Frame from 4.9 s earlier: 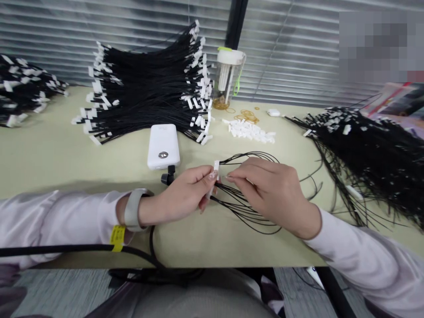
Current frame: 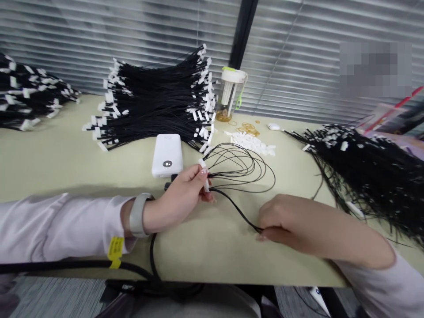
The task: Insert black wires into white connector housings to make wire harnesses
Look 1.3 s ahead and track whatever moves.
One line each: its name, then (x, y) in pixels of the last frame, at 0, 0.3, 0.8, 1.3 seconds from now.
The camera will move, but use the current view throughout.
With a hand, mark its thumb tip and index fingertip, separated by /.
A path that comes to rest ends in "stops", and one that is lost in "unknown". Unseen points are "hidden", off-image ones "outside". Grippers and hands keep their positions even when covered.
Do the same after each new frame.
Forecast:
black wire harness with white connectors: (233, 177) (238, 179) (238, 178) (243, 193)
left hand: (209, 170)/(209, 180) (218, 177)/(215, 191) (211, 173)/(211, 189) (218, 182)/(216, 196)
right hand: (258, 231)/(275, 241) (240, 206)/(242, 215) (275, 195)/(276, 207) (281, 180)/(279, 156)

